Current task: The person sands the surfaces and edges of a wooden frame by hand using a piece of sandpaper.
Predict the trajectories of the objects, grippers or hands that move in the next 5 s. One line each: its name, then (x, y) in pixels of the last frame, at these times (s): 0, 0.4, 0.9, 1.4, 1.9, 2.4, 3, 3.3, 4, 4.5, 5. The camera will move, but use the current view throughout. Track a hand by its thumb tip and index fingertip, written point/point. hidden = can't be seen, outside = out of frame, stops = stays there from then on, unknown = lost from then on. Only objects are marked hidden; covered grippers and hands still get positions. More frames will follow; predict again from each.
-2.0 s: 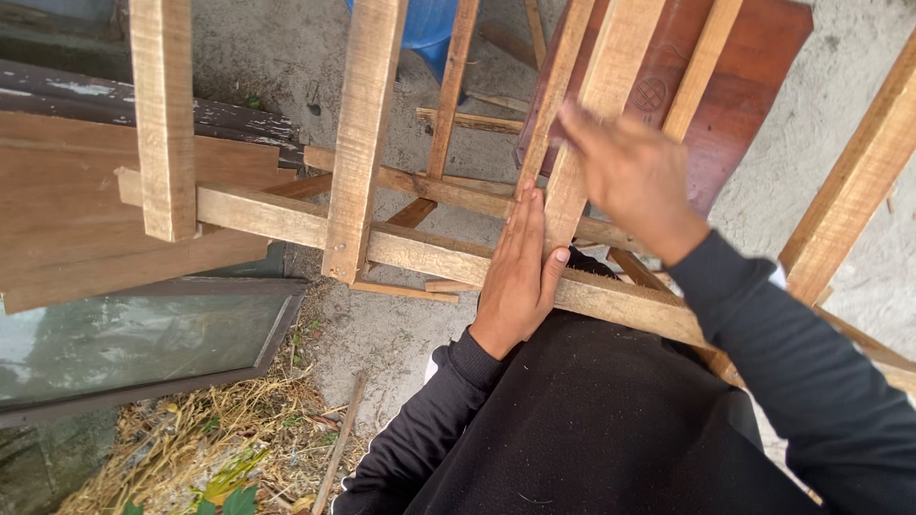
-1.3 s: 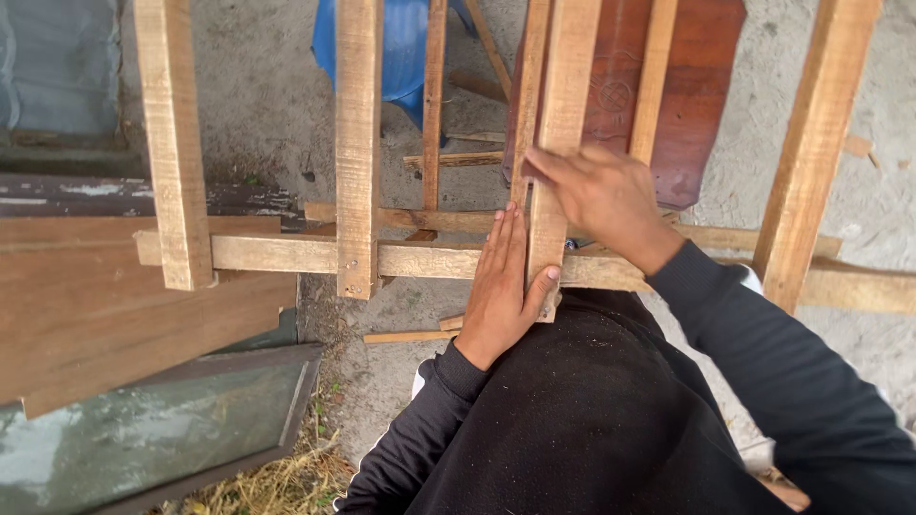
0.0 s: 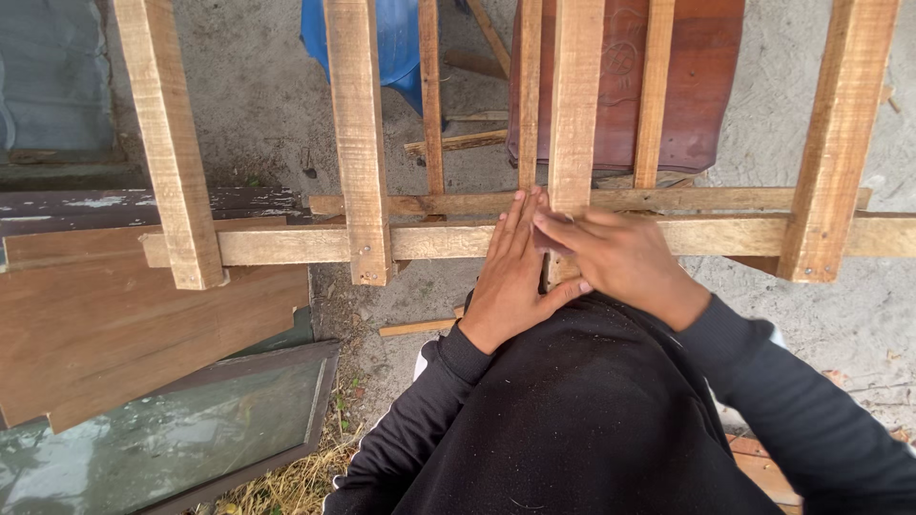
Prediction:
piece of reddish-brown sandpaper: (547, 235) (557, 224) (571, 190) (577, 204) (596, 169) (588, 160) (603, 110) (587, 113) (568, 80) (581, 43) (585, 69)
left hand: (592, 288)/(547, 197) (588, 307)/(556, 202) (604, 276)/(556, 195) (597, 241)/(567, 196) (628, 225)/(584, 176) (622, 226)/(580, 177) (628, 206)/(578, 163) (634, 195)/(593, 147) (607, 170)/(576, 122) (617, 156)/(582, 104) (629, 143)/(582, 87)
right hand: (559, 230)/(539, 209) (572, 225)/(550, 201) (585, 198)/(560, 173) (590, 213)/(574, 178) (619, 162)/(587, 144) (608, 160)/(584, 144) (617, 116)/(592, 98) (606, 108)/(581, 95) (587, 100)/(565, 65) (606, 58)/(579, 25) (604, 66)/(573, 44)

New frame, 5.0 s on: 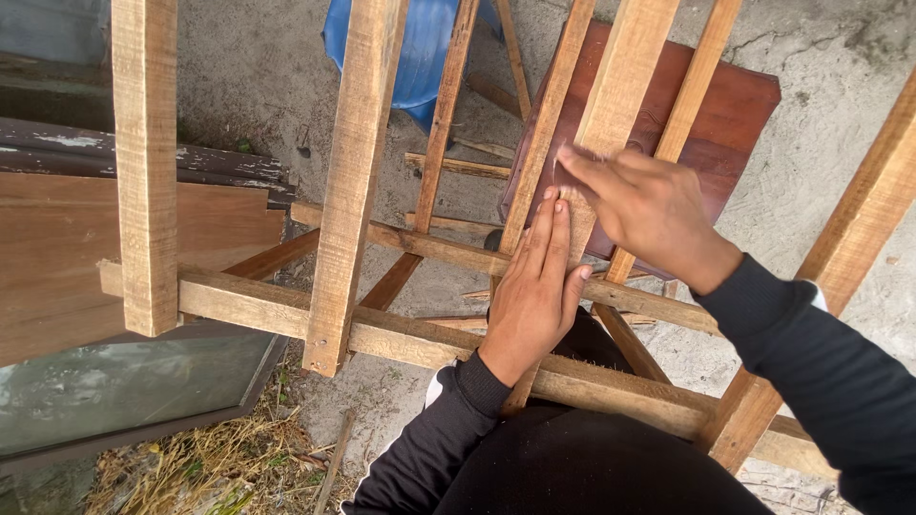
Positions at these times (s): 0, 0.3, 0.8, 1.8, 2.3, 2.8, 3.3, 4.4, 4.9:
piece of reddish-brown sandpaper: (571, 170) (572, 164) (567, 172) (623, 90) (636, 77) (636, 87) (612, 154) (628, 130) (595, 204)
left hand: (589, 266)/(558, 199) (588, 265)/(559, 198) (589, 256)/(559, 192) (572, 204)/(563, 140) (568, 195)/(556, 135) (564, 189)/(554, 130) (563, 194)/(571, 135) (552, 204)/(573, 155) (557, 207)/(564, 163)
right hand: (591, 172)/(565, 144) (584, 171)/(566, 138) (573, 173)/(559, 146) (630, 72)/(631, 49) (625, 80)/(626, 53) (622, 90)/(619, 72) (605, 152)/(612, 116) (617, 145)/(624, 112) (586, 217)/(588, 187)

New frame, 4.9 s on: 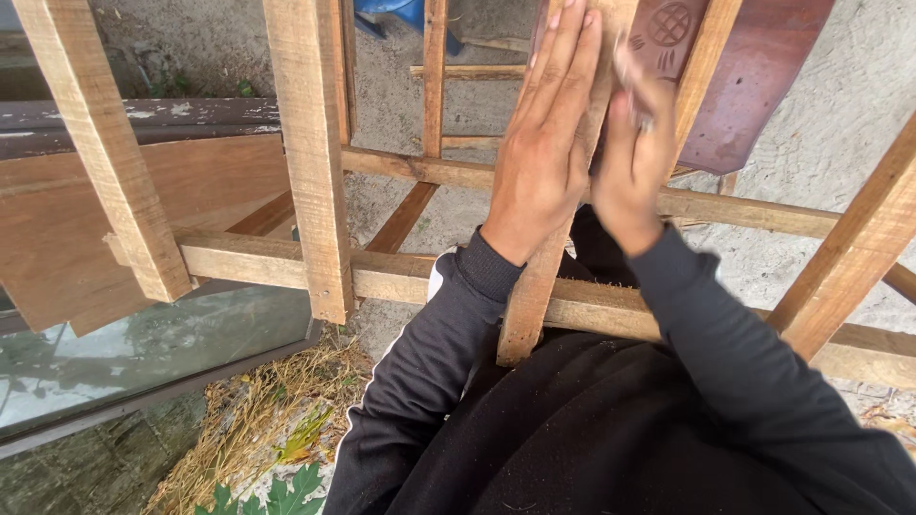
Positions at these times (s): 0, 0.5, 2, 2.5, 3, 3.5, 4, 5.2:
piece of reddish-brown sandpaper: (633, 86) (612, 160) (653, 72) (622, 132) (616, 194) (640, 168) (622, 125) (569, 198)
left hand: (582, 97)/(584, 31) (576, 108)/(586, 37) (558, 223)/(578, 161) (554, 221)/(572, 161) (566, 248)/(563, 181) (579, 259)/(566, 191) (548, 298)/(545, 226) (523, 240)/(540, 183)
right hand: (621, 104)/(622, 64) (609, 157)/(612, 119) (639, 103)/(611, 106) (615, 156)/(591, 146) (613, 213)/(597, 181) (632, 193)/(614, 168) (609, 143)/(587, 157) (560, 208)/(555, 203)

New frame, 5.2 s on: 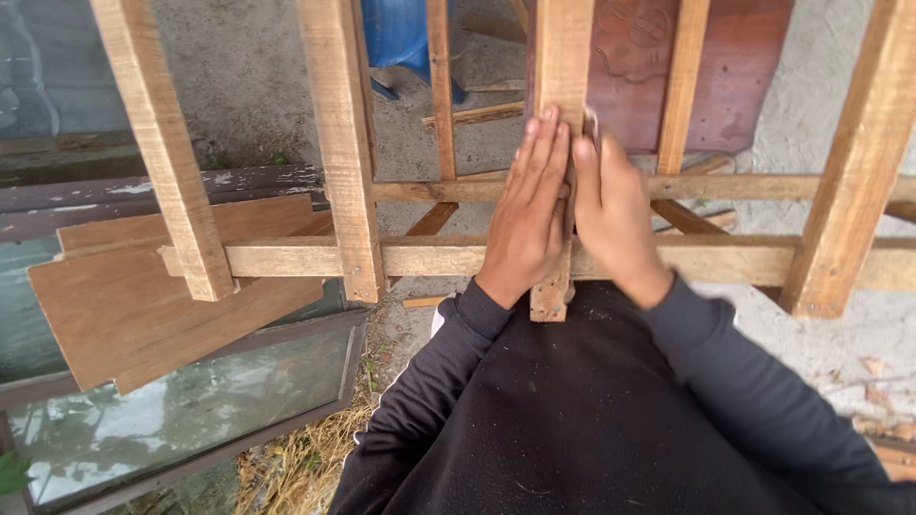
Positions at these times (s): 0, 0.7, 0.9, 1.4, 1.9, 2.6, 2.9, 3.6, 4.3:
piece of reddish-brown sandpaper: (590, 129) outside (608, 38) (617, 121) (600, 126) (629, 42) (639, 32) outside outside
left hand: (556, 183)/(562, 120) (577, 180)/(559, 117) (582, 187)/(575, 124) (583, 174)/(576, 109) (570, 178)/(571, 115) (600, 163)/(595, 95) (603, 139)/(591, 69) (607, 133)/(603, 64) (610, 126)/(607, 54)
right hand: (584, 132)/(577, 143) (603, 2)/(592, 34) (608, 58)/(586, 64) (620, 104)/(599, 117) (603, 148)/(584, 133) (624, 52)/(615, 87) (631, 52)/(621, 29) (647, 27)/outside outside

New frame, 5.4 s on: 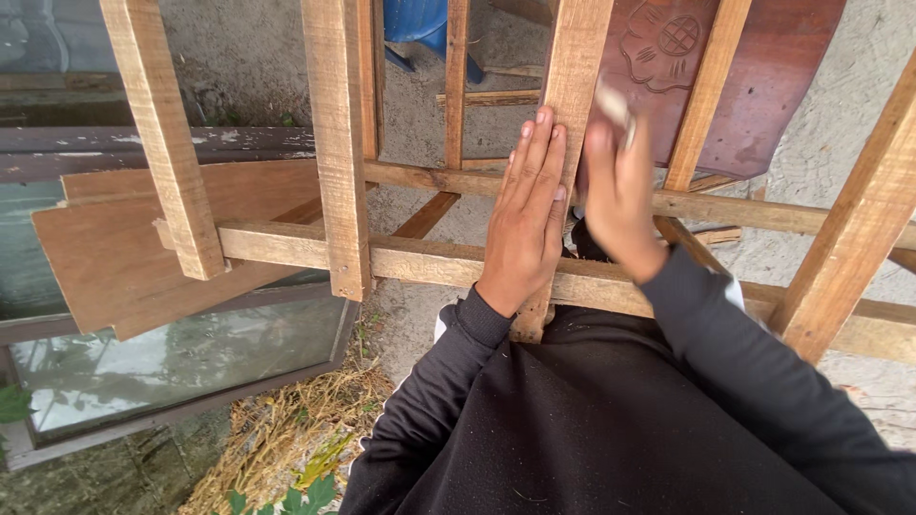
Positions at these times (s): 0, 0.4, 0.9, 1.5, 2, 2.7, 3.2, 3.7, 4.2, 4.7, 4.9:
piece of reddish-brown sandpaper: (611, 114) (635, 60) (618, 130) (607, 195) (611, 181) (624, 145) (617, 163) (603, 235) (592, 277) (578, 280) (611, 186)
left hand: (559, 184)/(560, 123) (563, 206)/(564, 140) (562, 213)/(562, 148) (561, 211)/(569, 149) (568, 213)/(578, 149) (566, 213)/(576, 152) (557, 216)/(567, 154) (564, 222)/(579, 161) (563, 212)/(572, 160) (553, 218)/(564, 167) (552, 221)/(562, 170)
right hand: (595, 134)/(596, 97) (621, 80)/(626, 48) (606, 139)/(604, 120) (600, 185)/(596, 155) (598, 179)/(599, 165) (613, 148)/(607, 128) (605, 171)/(599, 154) (595, 239)/(594, 229) (584, 268)/(580, 264) (566, 296)/(573, 293) (600, 202)/(603, 194)

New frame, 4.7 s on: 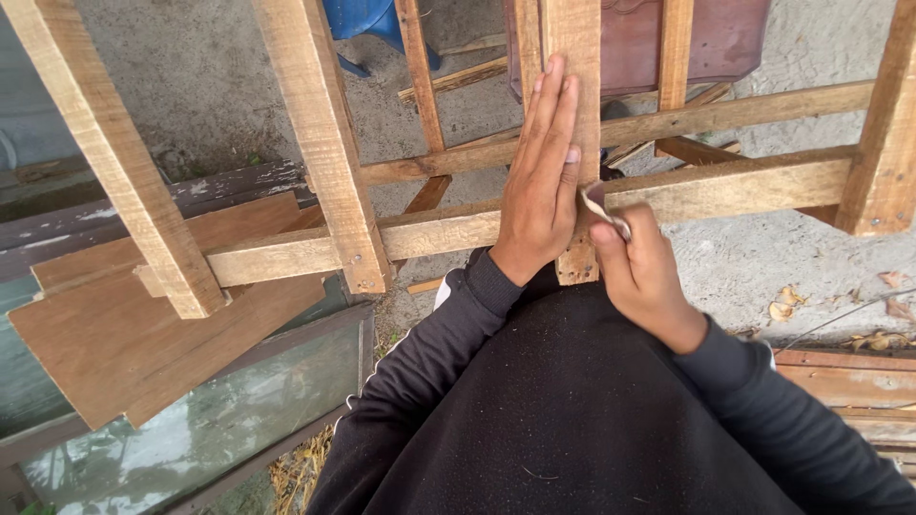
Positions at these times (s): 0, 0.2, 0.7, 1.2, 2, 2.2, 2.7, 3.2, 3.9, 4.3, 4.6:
piece of reddish-brown sandpaper: (603, 209) (610, 100) (573, 30) outside (586, 43) outside outside outside outside outside outside
left hand: (568, 142)/(566, 84) (566, 148)/(564, 89) (557, 155)/(536, 92) (571, 147)/(549, 85) (569, 145)/(550, 82) (568, 147)/(551, 83) (569, 144)/(552, 80) (568, 147)/(551, 82) (569, 135)/(548, 62) (565, 139)/(539, 66) (581, 128)/(559, 56)
right hand: (597, 227)/(601, 225) (604, 119)/(602, 114) (569, 49)/(556, 34) (577, 4)/(566, 1) (576, 45)/(561, 45) outside outside (592, 8)/outside (589, 10)/outside (550, 10)/outside outside

